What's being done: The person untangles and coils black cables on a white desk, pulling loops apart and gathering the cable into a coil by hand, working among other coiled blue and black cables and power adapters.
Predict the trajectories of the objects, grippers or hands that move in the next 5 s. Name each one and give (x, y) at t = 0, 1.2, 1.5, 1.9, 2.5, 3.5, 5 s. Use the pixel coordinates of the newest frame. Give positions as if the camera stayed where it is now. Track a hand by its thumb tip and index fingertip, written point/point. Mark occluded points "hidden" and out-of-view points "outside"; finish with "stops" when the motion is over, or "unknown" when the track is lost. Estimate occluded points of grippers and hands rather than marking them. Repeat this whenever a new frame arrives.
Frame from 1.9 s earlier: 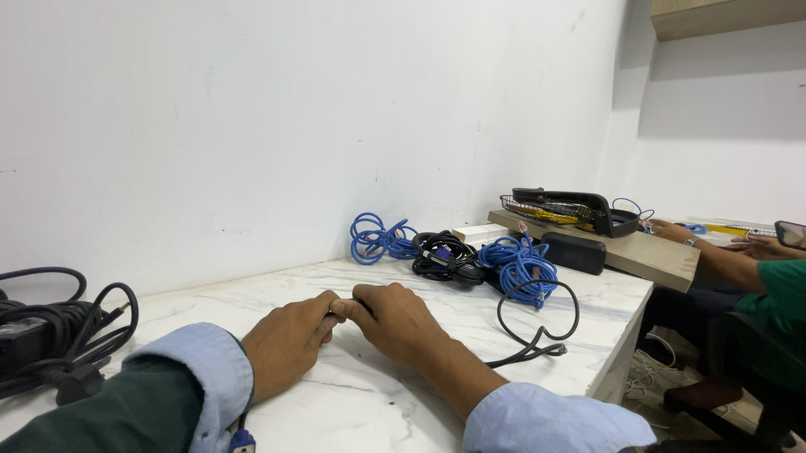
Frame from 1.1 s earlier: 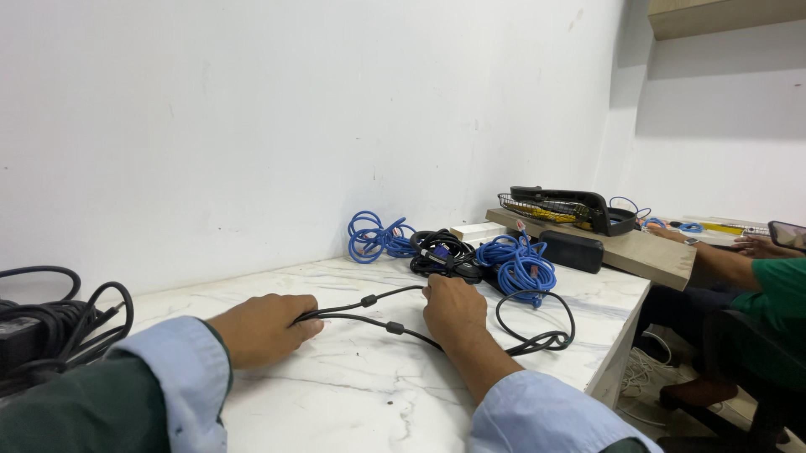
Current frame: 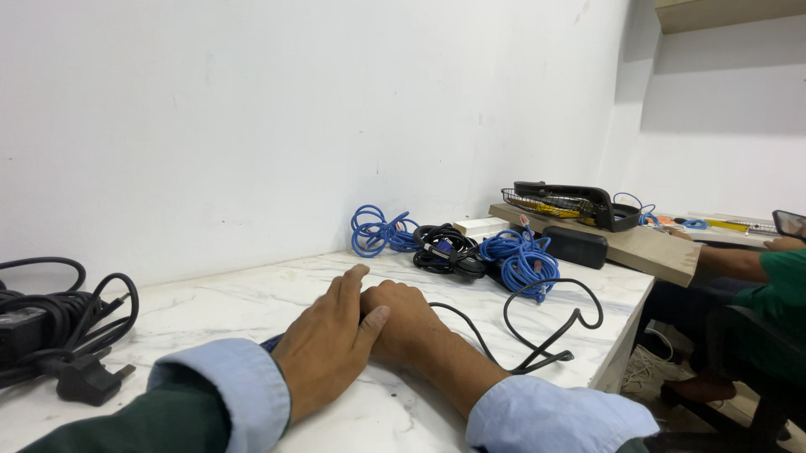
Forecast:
black VGA cable with blue connectors: (460, 313) (267, 220) (276, 202) (319, 240) (300, 237) (326, 225) (325, 238)
left hand: (379, 308)/(358, 266) (180, 214)/(151, 251) (174, 175)/(174, 228) (322, 256)/(315, 272) (317, 265)/(310, 270) (342, 242)/(341, 258) (300, 258)/(282, 258)
right hand: (355, 332)/(368, 328) (431, 266)/(447, 274) (421, 264)/(447, 283) (360, 273)/(354, 293) (320, 297)/(314, 276) (313, 315)/(325, 318) (367, 250)/(388, 250)

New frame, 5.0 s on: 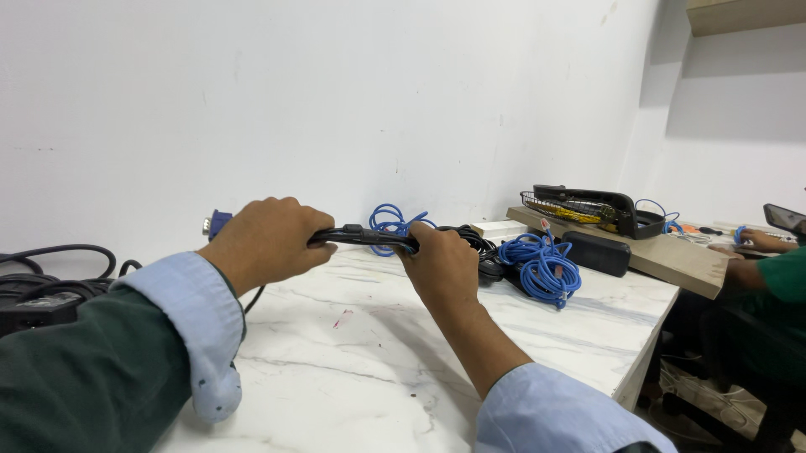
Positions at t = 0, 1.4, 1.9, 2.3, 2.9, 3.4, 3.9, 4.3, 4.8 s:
black VGA cable with blue connectors: (354, 233) (384, 236) (366, 262) (360, 271) (378, 288) (357, 281) (346, 290) (366, 302) (387, 304)
left hand: (330, 251)/(313, 250) (373, 222)/(329, 265) (351, 275)/(308, 284) (349, 278)/(314, 271) (364, 307)/(366, 280) (343, 267)/(331, 303) (343, 285)/(314, 303) (381, 319)/(349, 325) (372, 311)/(361, 303)
right hand: (394, 246)/(414, 247) (387, 240)/(393, 199) (402, 264)/(408, 268) (390, 299)/(396, 309) (395, 317)/(425, 301) (388, 293)/(363, 244) (379, 265)/(370, 243) (398, 291)/(399, 278) (385, 321)/(410, 324)

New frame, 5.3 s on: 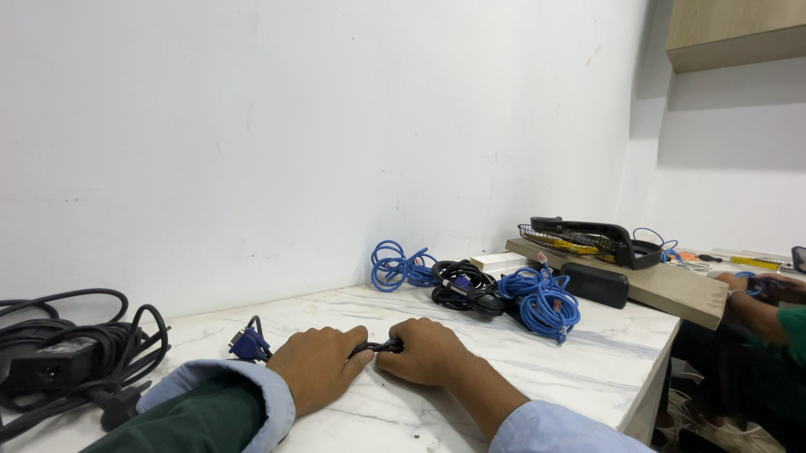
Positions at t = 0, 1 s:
black VGA cable with blue connectors: (379, 346) (363, 297)
left hand: (369, 355)/(353, 355) (353, 304)/(339, 333)
right hand: (381, 361)/(402, 360) (379, 328)/(374, 278)

